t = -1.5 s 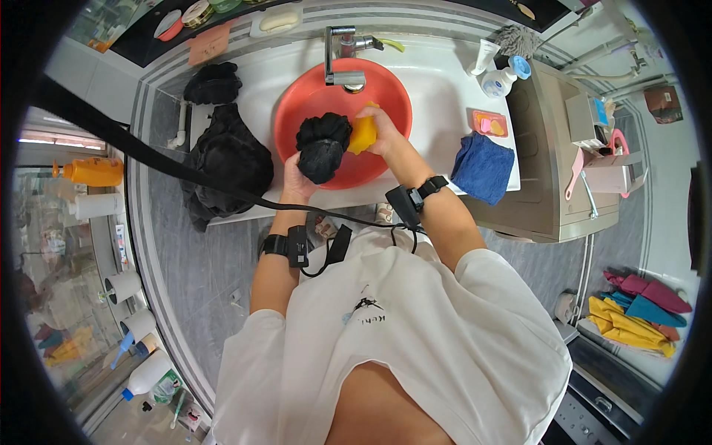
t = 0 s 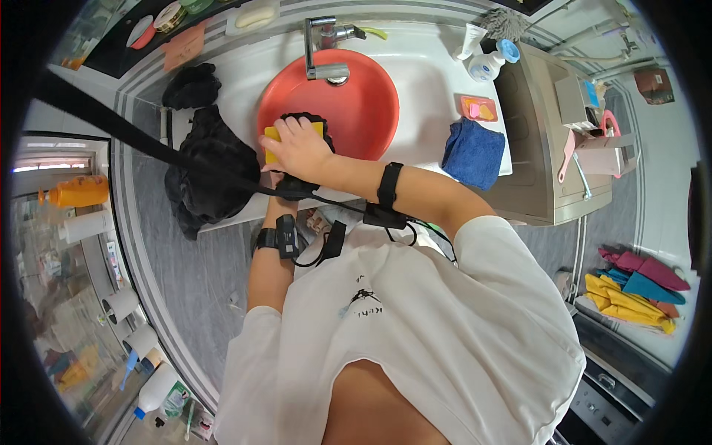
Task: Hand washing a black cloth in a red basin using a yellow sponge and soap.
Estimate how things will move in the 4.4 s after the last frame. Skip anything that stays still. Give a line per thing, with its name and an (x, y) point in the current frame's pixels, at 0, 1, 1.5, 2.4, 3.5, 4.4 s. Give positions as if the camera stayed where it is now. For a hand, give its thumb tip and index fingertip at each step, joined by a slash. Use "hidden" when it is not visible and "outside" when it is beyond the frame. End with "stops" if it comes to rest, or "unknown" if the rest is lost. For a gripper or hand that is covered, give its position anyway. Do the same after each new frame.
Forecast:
black cloth: (303, 167) (307, 163) (307, 163) (305, 154) (281, 122) (285, 149)
yellow soap bar: (287, 140) (313, 109) (309, 110) (338, 137) (271, 154) (352, 132)
left hand: (272, 133)/(292, 121) (280, 131)/(300, 119) (279, 131)/(299, 119) (280, 123)/(304, 125) (265, 134)/(282, 123) (273, 150)/(282, 134)
right hand: (270, 160)/(273, 129) (280, 129)/(289, 106) (277, 139)/(285, 116) (302, 115)/(301, 121) (280, 168)/(257, 147) (331, 131)/(328, 118)

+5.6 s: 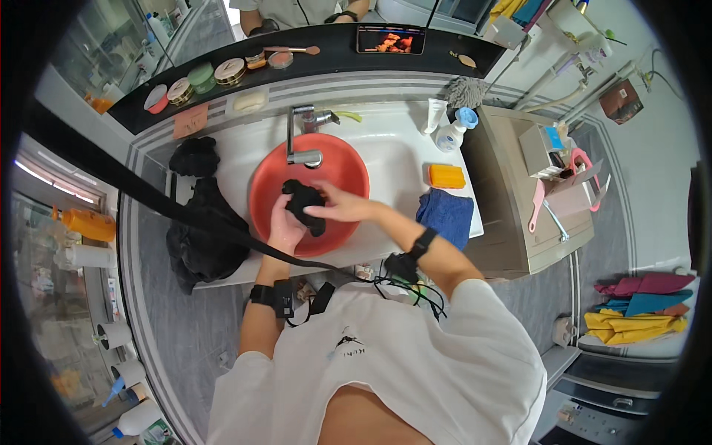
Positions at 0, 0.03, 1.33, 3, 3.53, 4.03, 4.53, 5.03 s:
black cloth: (305, 205) (307, 204) (281, 189) (265, 168) (275, 168) (295, 166) (269, 189) (254, 193)
left hand: (285, 194)/(297, 189) (288, 195)/(298, 189) (239, 163)/(233, 159) (244, 186)/(225, 184) (279, 186)/(274, 172) (290, 184)/(282, 170) (203, 148)/(203, 139) (226, 158)/(224, 146)
right hand: (323, 209)/(324, 186) (309, 212)/(312, 189) (346, 156)/(354, 159) (256, 148)/(235, 131) (264, 137)/(248, 121) (280, 135)/(265, 114) (297, 160)/(289, 150) (239, 159)/(240, 150)

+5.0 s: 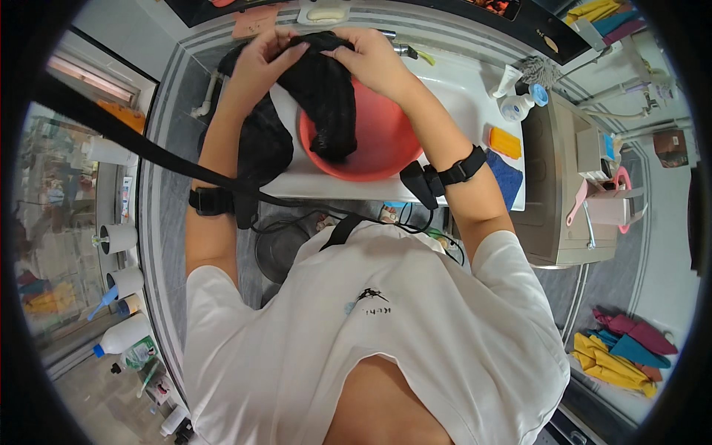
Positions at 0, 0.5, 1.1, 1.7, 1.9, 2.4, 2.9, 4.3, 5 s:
black cloth: (325, 95) (336, 91) (339, 107) (339, 122) (345, 144) (361, 118) (366, 115) (367, 116) (358, 133)
left hand: (304, 51)/(303, 40) (320, 110)/(323, 102) (347, 43)/(350, 38) (324, 126)/(335, 122) (334, 125)/(349, 119) (336, 119)/(352, 118) (350, 121)/(367, 115) (353, 125)/(361, 121) (349, 114)/(362, 114)
right hand: (320, 54)/(320, 48) (338, 37)/(333, 32) (331, 90)/(368, 37) (301, 149)/(312, 143) (337, 117)/(344, 122) (333, 126)/(340, 128) (332, 139)/(338, 142) (337, 132)/(344, 137) (352, 109)/(359, 116)

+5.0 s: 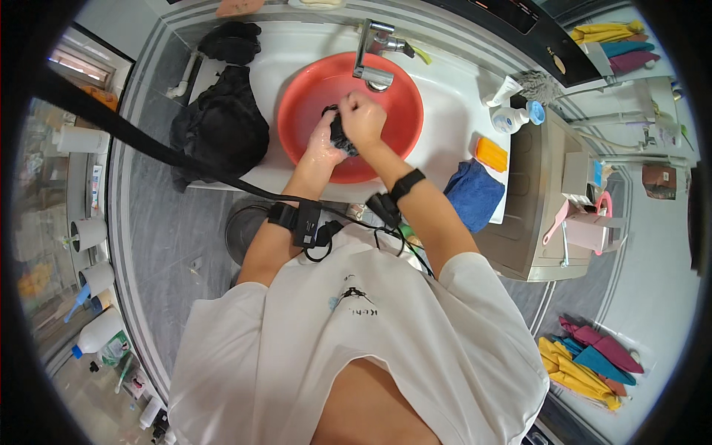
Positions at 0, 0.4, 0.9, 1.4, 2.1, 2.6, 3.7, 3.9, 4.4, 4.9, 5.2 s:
black cloth: (339, 131) (330, 122) (330, 136) (346, 120) (331, 118) (328, 143) (332, 127) (331, 125) (321, 125) stops
left hand: (332, 109)/(346, 110) (328, 113)/(340, 114) (329, 114)/(331, 113) (325, 102)/(343, 105) (309, 120)/(322, 117) (322, 113)/(336, 117) (324, 99)/(333, 103) (337, 110)/(331, 96) (317, 123)/(311, 98) (304, 115)/(320, 110) (310, 110)/(325, 102)
right hand: (336, 107)/(343, 115) (328, 118)/(334, 126) (336, 108)/(342, 116) (333, 112)/(355, 111) (312, 139)/(317, 142) (326, 120)/(329, 121) (343, 107)/(347, 113) (346, 120)/(349, 125) (324, 96)/(333, 95) (291, 137)/(299, 129) (316, 100)/(329, 100)

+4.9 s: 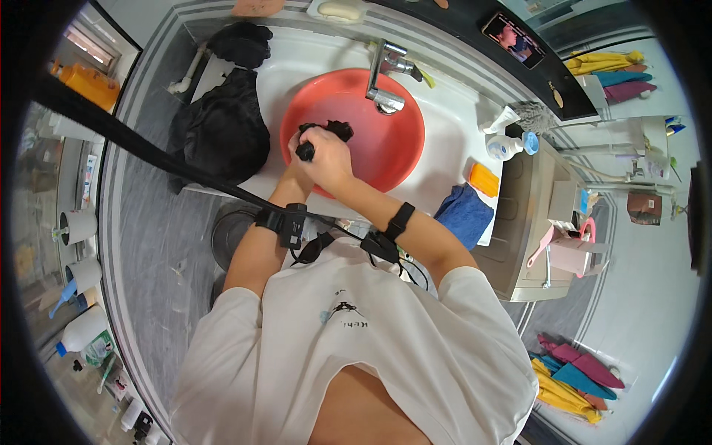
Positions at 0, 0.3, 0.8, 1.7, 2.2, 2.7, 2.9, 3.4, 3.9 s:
black cloth: (326, 133) (324, 136) (328, 137) (343, 126) (344, 131) (341, 140) (336, 136) (345, 132) (335, 143)
left hand: (307, 127)/(324, 124) (314, 122)/(330, 117) (319, 126)/(332, 120) (315, 116)/(309, 106) (333, 127)/(334, 118) (317, 112)/(334, 111) (318, 104)/(338, 105) (314, 109)/(316, 113) (320, 126)/(336, 125)
right hand: (297, 150)/(306, 143) (323, 115)/(335, 116) (337, 110)/(348, 110) (396, 115)/(378, 118) (379, 104)/(358, 104) (363, 118)/(363, 113) (345, 154)/(348, 119) (358, 102)/(355, 92) (333, 126)/(349, 102)

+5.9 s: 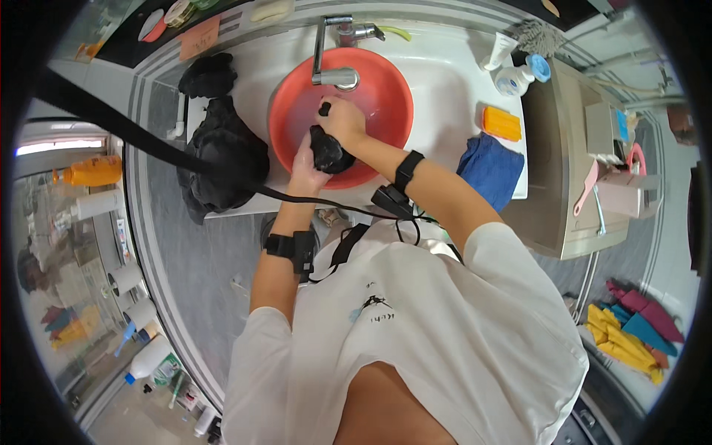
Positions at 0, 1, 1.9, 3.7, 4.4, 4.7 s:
black cloth: (329, 149) (294, 135) (282, 131) (299, 130) (311, 138) (289, 132)
left hand: (307, 129)/(324, 124) (288, 125)/(301, 121) (280, 129)/(286, 121) (298, 110)/(308, 108) (315, 118)/(328, 118) (289, 121)/(302, 119)
right hand: (317, 114)/(322, 109) (278, 156)/(282, 150) (265, 146)/(268, 139) (290, 120)/(294, 116) (301, 117)/(307, 113) (263, 156)/(266, 151)

